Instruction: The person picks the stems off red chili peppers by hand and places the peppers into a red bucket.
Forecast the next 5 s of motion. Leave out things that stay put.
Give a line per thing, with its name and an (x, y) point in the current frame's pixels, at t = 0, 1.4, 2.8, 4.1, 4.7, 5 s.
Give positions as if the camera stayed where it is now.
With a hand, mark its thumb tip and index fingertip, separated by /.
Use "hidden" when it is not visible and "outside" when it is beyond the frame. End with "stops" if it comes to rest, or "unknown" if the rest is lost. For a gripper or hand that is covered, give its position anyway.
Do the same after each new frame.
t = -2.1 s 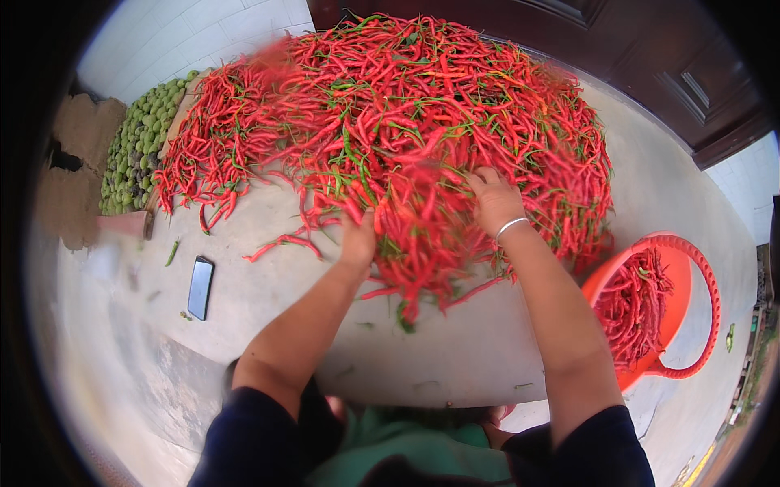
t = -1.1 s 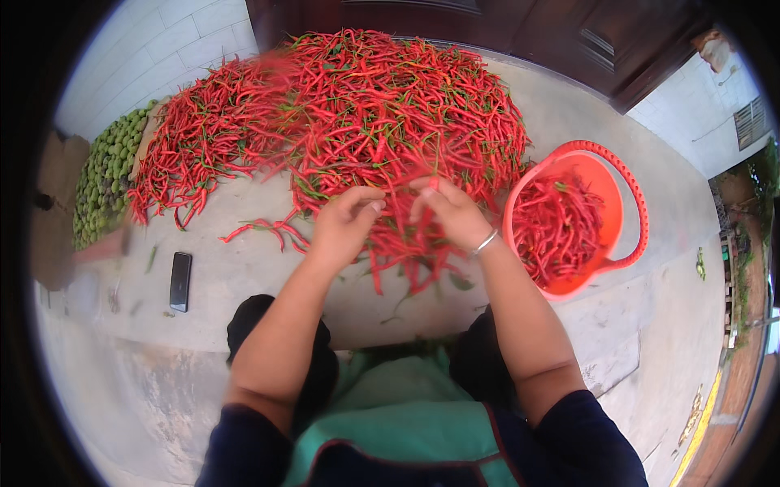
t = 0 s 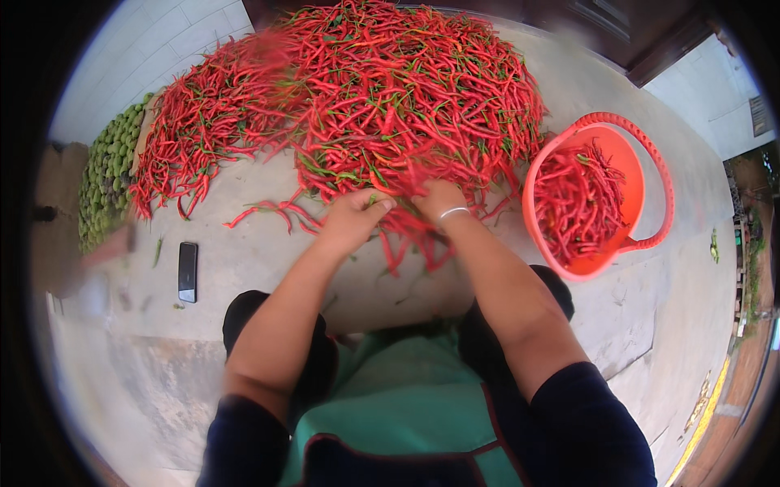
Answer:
handful of red chili peppers: (412, 198) (458, 234) (463, 237) hidden hidden hidden
handful of red chili peppers: hidden hidden hidden hidden (420, 201) (456, 185)
left hand: (387, 202)/(390, 207) (432, 250)/(417, 257) (441, 262)/(428, 259) (360, 258)/(372, 243) (404, 226)/(400, 210) (405, 215)/(405, 190)
right hand: (415, 198)/(427, 189) (454, 200)/(447, 210) (456, 202)/(450, 213) (489, 232)/(480, 215) (439, 234)/(438, 217) (446, 184)/(440, 185)

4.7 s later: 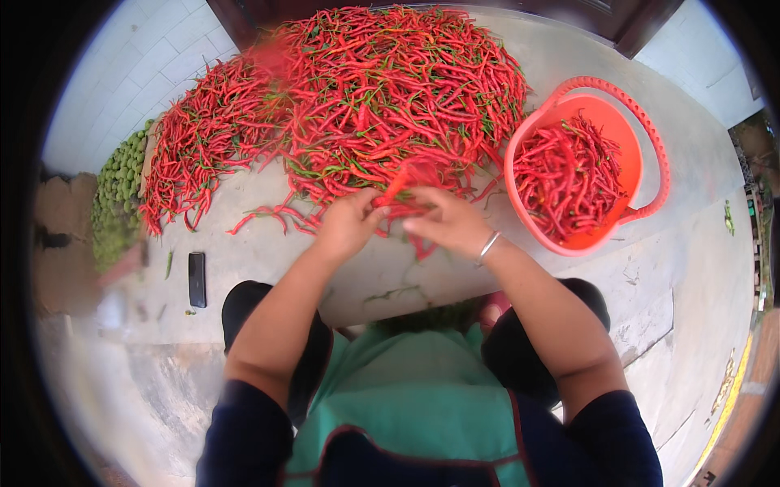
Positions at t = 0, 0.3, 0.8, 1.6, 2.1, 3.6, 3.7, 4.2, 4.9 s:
handful of red chili peppers: (396, 186) (425, 166) (419, 179) (407, 195) (453, 160) (438, 162) (425, 173) (426, 169) (423, 161)
small bunch of green chili peppers: hidden hidden hidden hidden hidden (283, 137) (273, 167) (276, 146) (256, 171)
left hand: (385, 212)/(380, 198) (380, 200)/(379, 177) (391, 200)/(391, 214) (411, 231)/(413, 244) (391, 271)/(387, 257) (272, 124)/(279, 123) (275, 146)/(275, 148) (286, 153)/(282, 148) (259, 152)/(265, 157)
right hand: (412, 216)/(414, 200) (414, 165)/(412, 168) (407, 178)/(401, 176) (393, 211)/(398, 205) (433, 170)/(430, 181) (429, 175)/(429, 174) (418, 186)/(420, 181) (417, 178)/(421, 177) (413, 174)/(413, 172)

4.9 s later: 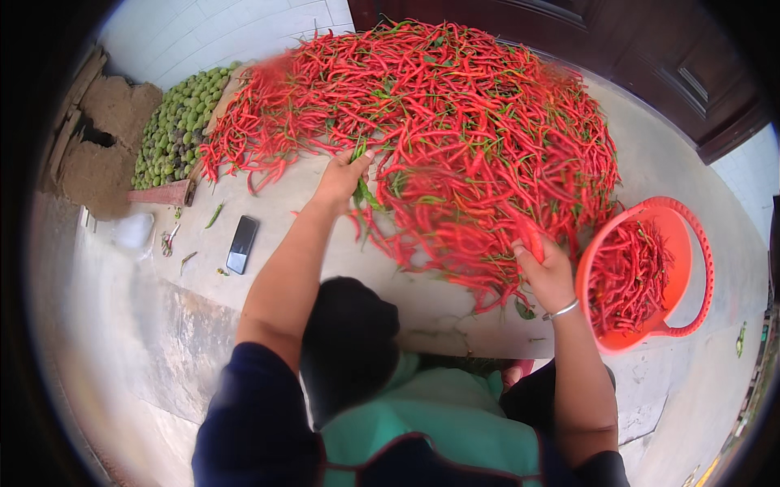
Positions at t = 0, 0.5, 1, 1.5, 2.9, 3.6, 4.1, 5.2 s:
handful of red chili peppers: (530, 240) (480, 212) (544, 229) (562, 237) (553, 282) hidden hidden hidden
small bunch of green chili peppers: (362, 177) (194, 226) (188, 223) stops
handful of red chili peppers: hidden hidden hidden hidden hidden hidden (506, 249) (502, 282)
left hand: (368, 156)/(371, 162) (176, 232)/(194, 227) (405, 196)/(403, 192) (470, 254)/(472, 238) (527, 307)/(525, 300) (458, 256)/(470, 243) (500, 259)/(496, 247) (491, 262)/(484, 260)
right hand: (519, 249)/(517, 245) (469, 228)/(468, 226) (528, 238)/(525, 239) (547, 245)/(545, 249) (537, 280)/(529, 281) (559, 280)/(551, 266) (501, 269)/(507, 242) (503, 292)/(505, 297)

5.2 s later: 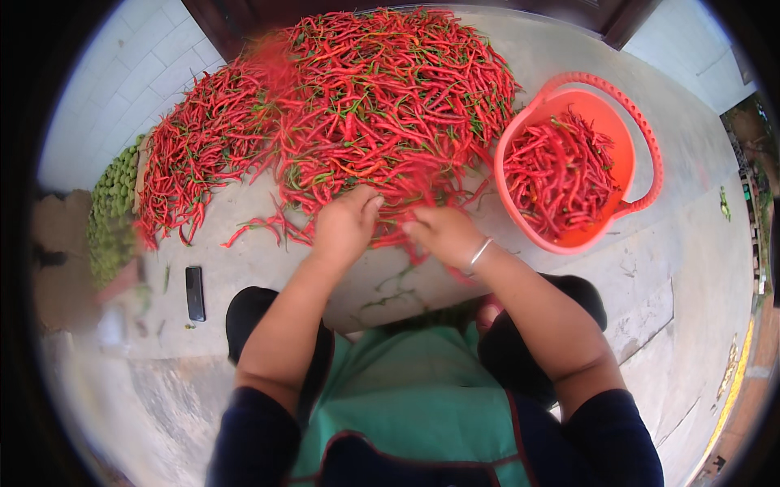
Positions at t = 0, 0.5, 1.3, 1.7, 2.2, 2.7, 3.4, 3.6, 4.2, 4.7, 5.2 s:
handful of red chili peppers: (402, 219) (430, 246) (445, 193) (394, 205) (403, 220) (423, 217) (426, 227) (467, 210) hidden hidden hidden
handful of red chili peppers: hidden hidden hidden hidden hidden hidden hidden hidden (429, 210) (425, 196) (463, 176)
left hand: (381, 205)/(376, 206) (412, 264)/(403, 270) (391, 209)/(388, 197) (352, 204)/(343, 183) (381, 216)/(390, 208) (409, 225)/(411, 227) (408, 225)/(401, 229) (420, 228)/(421, 225) (431, 223)/(417, 224) (417, 236)/(415, 244) (403, 219)/(397, 231)
right hand: (406, 228)/(415, 233) (423, 264)/(427, 259) (437, 207)/(439, 189) (388, 222)/(398, 223) (399, 228)/(400, 232) (406, 185)/(410, 184) (407, 178)/(414, 201) (465, 149)/(463, 175) (469, 190)/(469, 180) (409, 199)/(413, 208) (433, 174)/(435, 177)

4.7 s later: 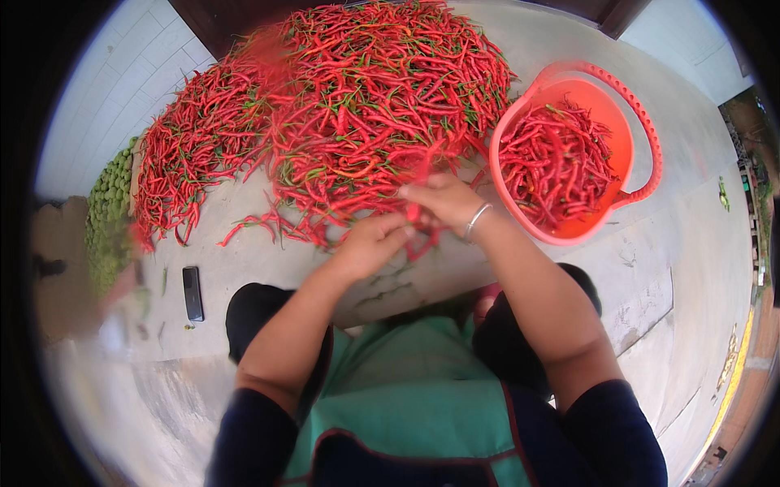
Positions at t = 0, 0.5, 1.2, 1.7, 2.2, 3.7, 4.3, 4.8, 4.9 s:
handful of red chili peppers: (418, 189) (456, 168) (404, 195) (498, 154) (492, 161) (430, 184) (447, 159) (435, 181) (437, 180)
left hand: (411, 230)/(409, 239) (397, 212)/(391, 225) (385, 229)/(371, 226) (412, 279)/(412, 260) (430, 204)/(429, 207) (414, 218)/(415, 230) (404, 229)/(414, 233) (408, 220)/(420, 235) (409, 218)/(419, 234)
right hand: (402, 192)/(406, 201) (425, 167)/(427, 170) (389, 201)/(388, 215) (482, 161)/(470, 163) (475, 169)/(472, 181) (406, 201)/(412, 205) (420, 169)/(422, 170) (404, 209)/(406, 210) (407, 199)/(409, 200)

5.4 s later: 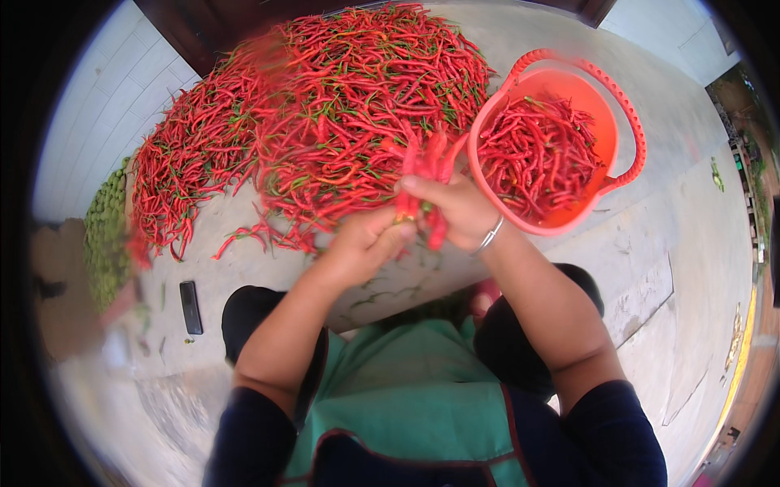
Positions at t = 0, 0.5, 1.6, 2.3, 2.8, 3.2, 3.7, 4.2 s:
handful of red chili peppers: (427, 177) (525, 131) hidden hidden hidden hidden hidden hidden
handful of red chili peppers: hidden hidden (431, 176) (451, 160) (398, 184) (394, 191) (428, 171) (297, 193)
left hand: (410, 225)/(419, 223) (381, 273)/(378, 260) (399, 218)/(405, 220) (391, 237)/(386, 228) (379, 210)/(380, 218) (377, 199)/(383, 209) (364, 193)/(357, 192) (249, 245)/(252, 255)
right hand: (406, 179)/(405, 189) (538, 119)/(517, 142) (420, 172)/(415, 191) (441, 179)/(440, 178) (386, 186)/(381, 190) (377, 192)/(373, 179) (407, 176)/(405, 169) (275, 196)/(273, 187)

